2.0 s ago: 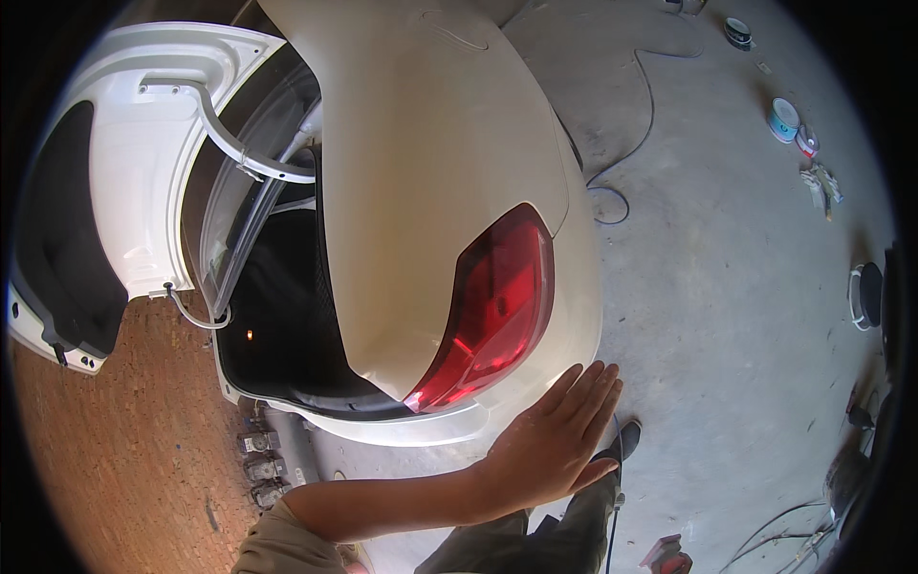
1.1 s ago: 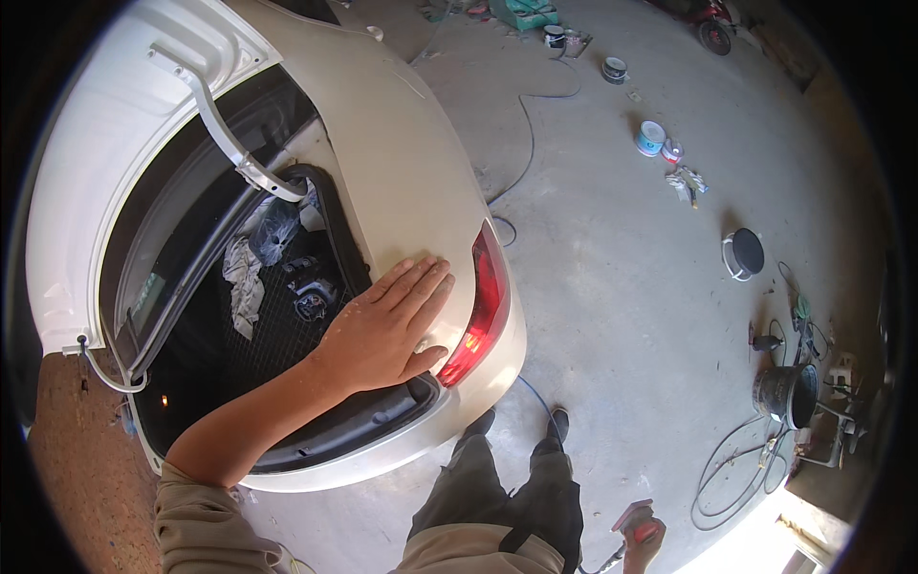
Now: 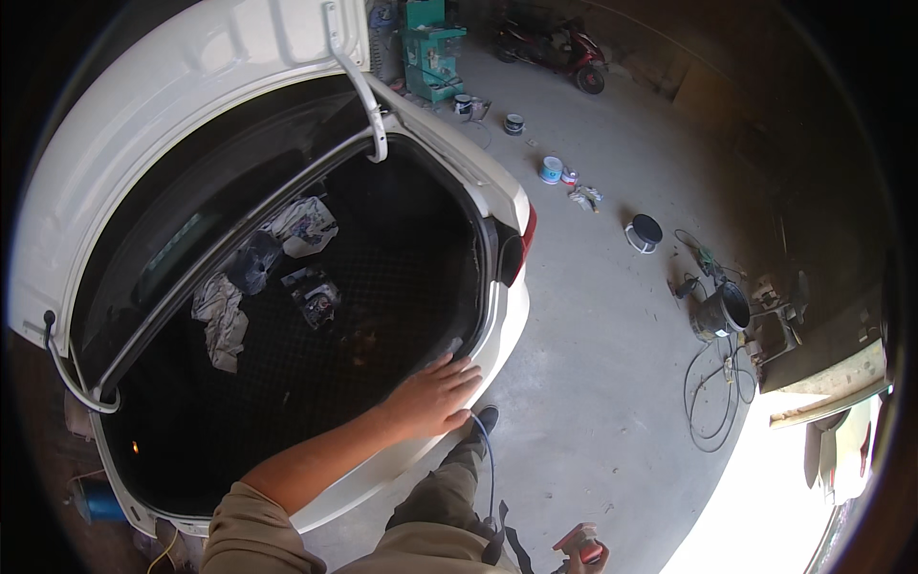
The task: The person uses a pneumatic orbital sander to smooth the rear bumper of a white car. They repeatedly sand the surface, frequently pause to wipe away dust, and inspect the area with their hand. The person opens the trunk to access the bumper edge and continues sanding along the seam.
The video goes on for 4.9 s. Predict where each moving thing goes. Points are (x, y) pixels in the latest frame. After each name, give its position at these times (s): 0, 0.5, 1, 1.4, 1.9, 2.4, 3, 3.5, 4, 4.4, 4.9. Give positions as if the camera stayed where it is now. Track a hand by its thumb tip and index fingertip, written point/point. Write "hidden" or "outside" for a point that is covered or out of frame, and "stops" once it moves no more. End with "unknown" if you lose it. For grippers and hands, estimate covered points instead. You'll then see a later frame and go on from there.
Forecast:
red and grey pneumatic sander: (582, 544) (473, 543) outside outside outside (166, 556) (143, 535) (142, 534) (161, 554) (174, 556) (145, 534)
blue air hose: (491, 466) (400, 527) outside outside (234, 569) (159, 540) hidden hidden (149, 541) (151, 544) (154, 548)
left hand: (467, 412)/(477, 377) (239, 564)/(218, 546) (149, 523)/(136, 506) (160, 530)/(140, 510) (160, 526)/(146, 508) (148, 514)/(150, 515) (132, 494)/(138, 495) (133, 491)/(138, 494) (136, 507)/(140, 503) (143, 507)/(147, 504) (135, 496)/(139, 491)
right hand: (567, 550)/(593, 543) (480, 555)/(490, 546) outside outside outside (160, 549)/(172, 569) (145, 532)/(141, 544) (142, 529)/(141, 544) (159, 546)/(163, 564) (169, 552)/(178, 569) (150, 534)/(137, 534)

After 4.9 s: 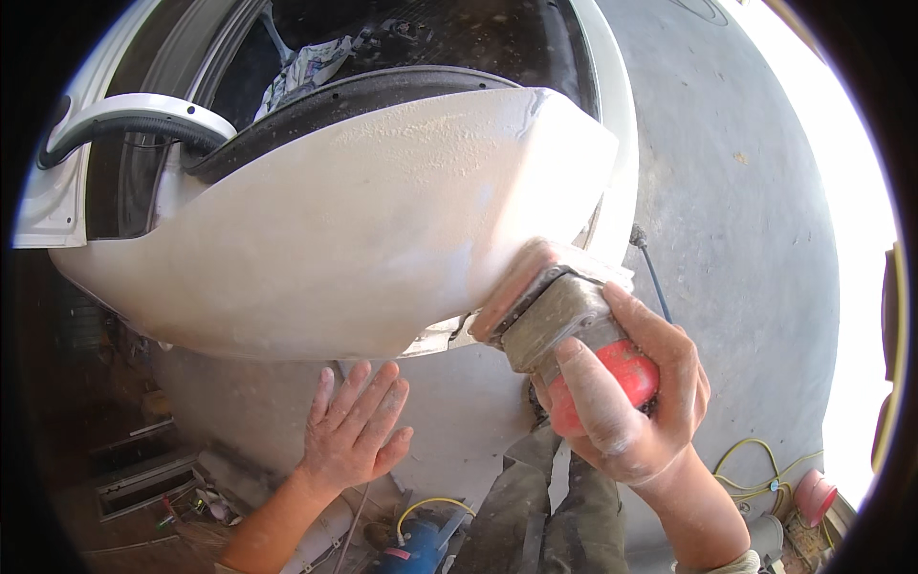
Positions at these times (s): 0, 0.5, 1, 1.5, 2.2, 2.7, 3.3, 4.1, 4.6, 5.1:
red and grey pneumatic sander: (565, 330) (544, 333) (546, 332) (694, 281) (435, 365) (418, 351) (555, 358) (529, 363) (583, 319) (683, 254)
blue air hose: (650, 270) (638, 272) (625, 274) (594, 370) (641, 363) (627, 368) hidden hidden (523, 381) (583, 348)
left hand: (401, 427)/(400, 383) (413, 426)/(409, 374) (414, 429)/(403, 377) (495, 335)/(510, 260) (540, 443)/(543, 390) (554, 436)/(556, 384) (562, 439)/(566, 392) (575, 448)/(581, 400) (584, 450)/(589, 403) (624, 399)/(633, 358)
right hand: (556, 352)/(570, 320) (554, 357)/(555, 335) (544, 351)/(549, 331) (658, 320)/(750, 289) (450, 405)/(387, 391) (409, 407)/(362, 381) (510, 394)/(601, 370) (513, 393)/(566, 358) (532, 378)/(602, 335) (652, 308)/(741, 258)

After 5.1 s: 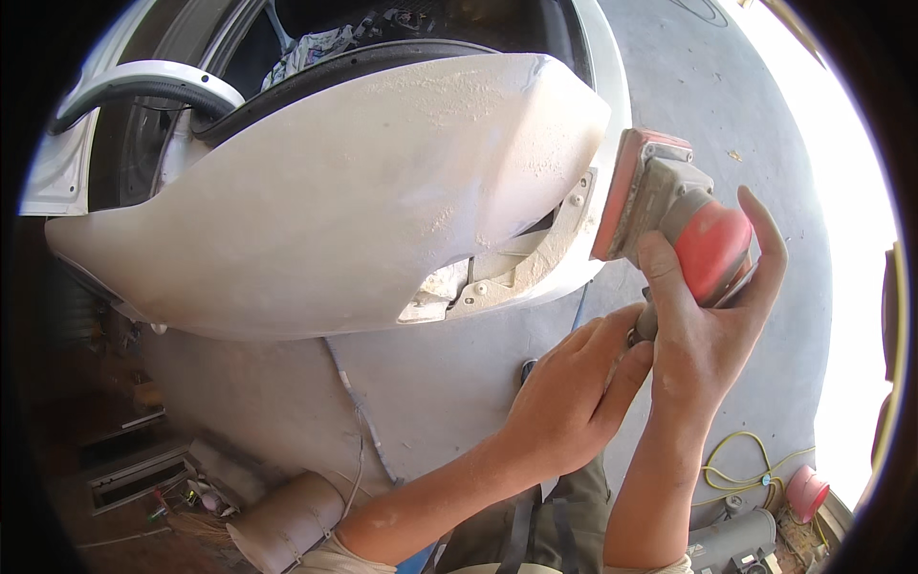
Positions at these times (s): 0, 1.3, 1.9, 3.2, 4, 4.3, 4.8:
red and grey pneumatic sander: (674, 215) (677, 404) (693, 403) (705, 226) (645, 129) (714, 170) (657, 96)
blue air hose: (581, 306) (665, 298) (681, 294) (615, 226) (684, 224) (737, 252) (659, 28)
left hand: (623, 356)/(629, 320) (584, 340)/(616, 261) (450, 313)/(421, 243) (520, 274)/(567, 213) (399, 335)/(399, 248) (555, 217)/(553, 149) (384, 22)/(421, 85)
right hand: (646, 264)/(730, 222) (677, 426)/(695, 396) (690, 421)/(708, 393) (675, 286)/(743, 207) (634, 182)/(662, 97) (710, 204)/(729, 149) (693, 135)/(633, 65)

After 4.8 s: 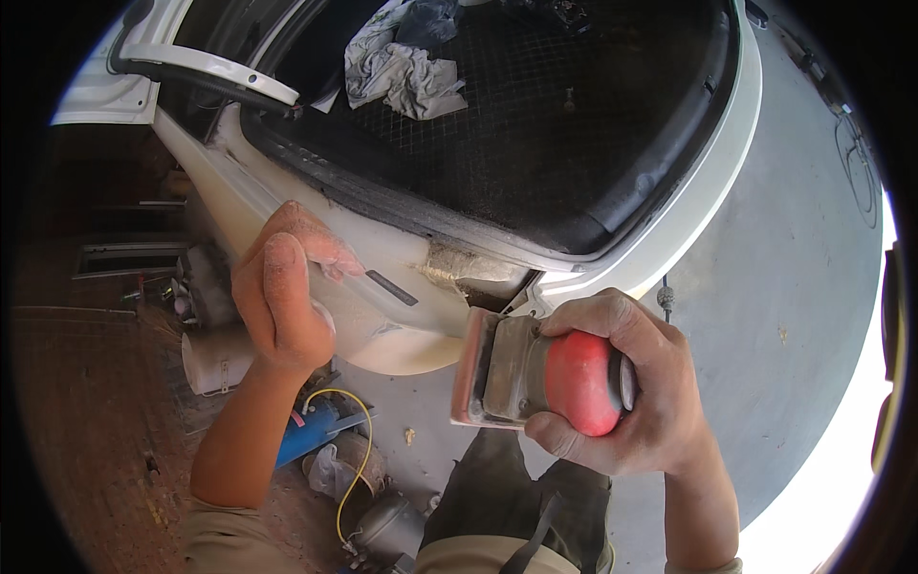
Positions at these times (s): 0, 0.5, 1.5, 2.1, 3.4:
red and grey pneumatic sander: (538, 373) (553, 374) (758, 364) (789, 367) (770, 357)
blue air hose: (666, 297) (697, 296) (721, 295) (781, 281) (761, 290)
grey-green sandpaper sheet: hidden hidden (749, 345) (786, 376) (781, 341)
left hand: (297, 249)/(343, 267) (309, 255)/(335, 275) (713, 375)/(713, 360) (805, 338)/(801, 328) (779, 311)/(774, 307)
right hand: (535, 419)/(551, 332) (556, 418)/(559, 343) (768, 374)/(758, 357) (802, 375)/(779, 346) (784, 356)/(758, 336)

